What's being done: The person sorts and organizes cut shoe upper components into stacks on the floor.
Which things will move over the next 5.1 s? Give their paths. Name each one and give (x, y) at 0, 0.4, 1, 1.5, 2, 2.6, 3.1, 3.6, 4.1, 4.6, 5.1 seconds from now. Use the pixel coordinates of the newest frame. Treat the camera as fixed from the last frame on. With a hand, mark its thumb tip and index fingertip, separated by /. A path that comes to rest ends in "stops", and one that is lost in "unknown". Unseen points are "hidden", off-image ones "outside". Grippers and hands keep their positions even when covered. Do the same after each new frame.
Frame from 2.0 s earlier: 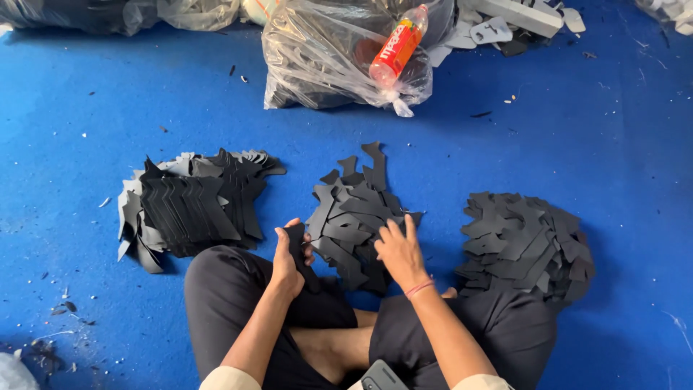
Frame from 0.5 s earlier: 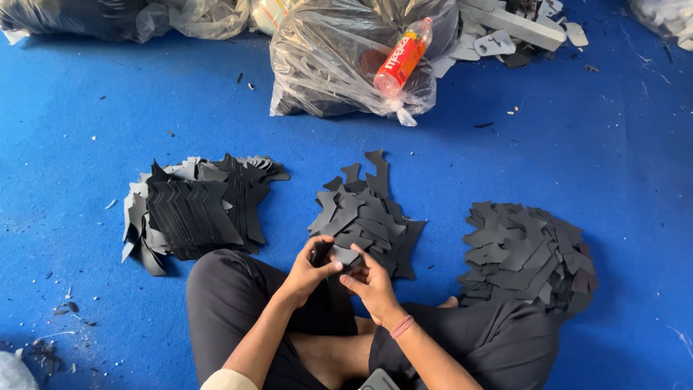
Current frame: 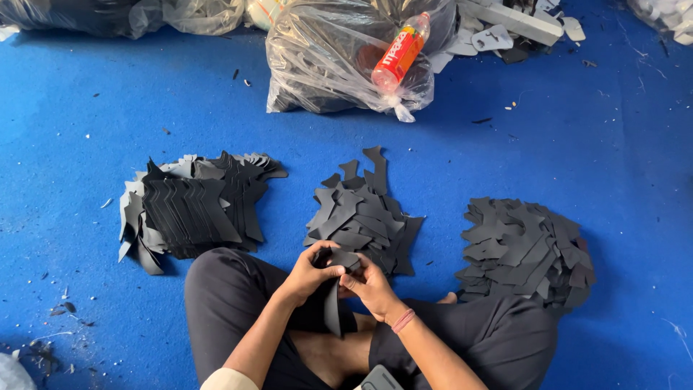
small stack of black shoe upper pieces: (325, 266) (318, 267) (315, 269) (305, 264) (313, 266) (319, 263) (330, 270) (316, 266) (314, 268) (304, 259) (305, 260)
dark grey curved shoe piece: (337, 282) (396, 254) (502, 240) hidden hidden hidden hidden hidden hidden hidden hidden
dark grey curved shoe piece: hidden hidden hidden hidden (356, 235) (331, 275) (539, 228) hidden hidden hidden hidden
left hand: (344, 271)/(340, 251) (323, 248)/(323, 237) (304, 237)/(312, 228) (282, 236)/(301, 229) (314, 239)/(313, 230) (338, 263)/(330, 237) (321, 257)/(329, 230) (313, 241)/(320, 230) (307, 237)/(314, 230) (299, 237)/(295, 222) (304, 244)/(295, 221)
right hand: (343, 277)/(341, 263) (406, 240)/(389, 237) (482, 235)/(499, 232) (322, 246)/(327, 226) (360, 249)/(371, 243) (340, 274)/(346, 266) (527, 242)/(546, 234) (374, 227)/(381, 209) (369, 249)/(374, 232) (354, 279)/(339, 266) (357, 272)/(350, 270)

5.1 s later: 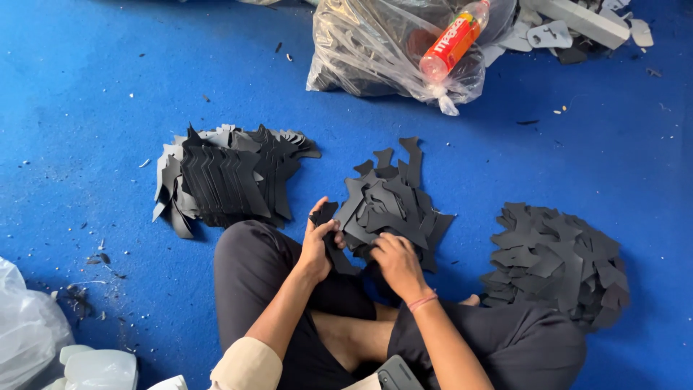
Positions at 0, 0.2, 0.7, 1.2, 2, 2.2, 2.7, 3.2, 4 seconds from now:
small stack of black shoe upper pieces: (331, 238) (332, 244) (344, 248) (338, 248) (346, 255) (337, 245) (329, 250) (331, 249) (345, 256)
black curved shoe piece: (381, 241) (386, 241) (456, 250) (604, 254) hidden hidden hidden hidden hidden
black curved shoe piece: (388, 277) (388, 277) (388, 277) (388, 277) (388, 277) (384, 272) (375, 258) (376, 259) (347, 273)
left hand: (332, 223)/(325, 199) (331, 220)/(330, 205) (331, 214)/(348, 212) (326, 214)/(342, 213) (338, 218)/(346, 214) (321, 210)/(335, 211) (301, 212)/(326, 213) (301, 210)/(325, 214) (328, 217)/(351, 219)
right hand: (381, 258)/(374, 254) (404, 237)/(409, 236) (465, 227)/(469, 216) (620, 250)/(632, 240) (502, 234)/(503, 232) (377, 276)/(379, 261) (370, 252)/(374, 246) (375, 277)/(379, 247) (361, 270)/(350, 262)

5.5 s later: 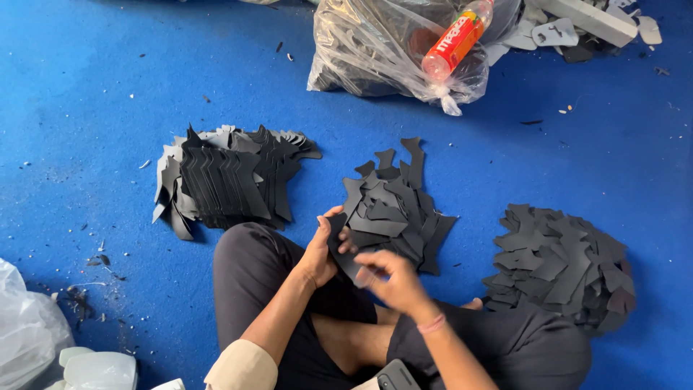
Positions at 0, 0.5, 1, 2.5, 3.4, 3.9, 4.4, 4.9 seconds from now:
small stack of black shoe upper pieces: (341, 247) (343, 255) (342, 248) (329, 250) (346, 252) (347, 262) (343, 264) (339, 253)
black curved shoe piece: hidden (408, 243) (361, 249) hidden hidden hidden hidden hidden
dark grey curved shoe piece: hidden hidden hidden (382, 221) (367, 254) (597, 261) (572, 267) (572, 267)
left hand: (318, 217)/(344, 207) (338, 219)/(344, 221) (359, 242)/(352, 227) (314, 213)/(317, 206) (364, 252)/(359, 237) (342, 244)/(349, 212) (348, 242)/(356, 223) (342, 226)/(332, 221)
right hand: (363, 268)/(362, 253) (404, 247)/(418, 231) (363, 277)/(361, 269) (378, 249)/(380, 232) (381, 261)/(381, 261) (527, 268)/(546, 266) (395, 254)/(407, 236) (380, 268)/(390, 252)

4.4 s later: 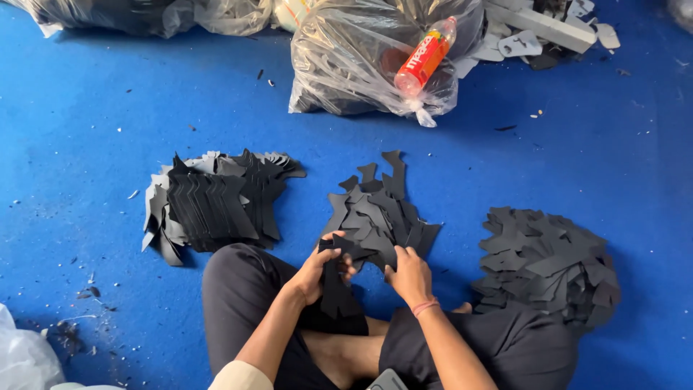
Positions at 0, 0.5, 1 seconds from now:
left hand: (338, 255)/(344, 236) (331, 240)/(322, 236) (325, 243)/(332, 232)
right hand: (387, 264)/(397, 245) (373, 279)/(381, 262) (384, 263)/(383, 251)

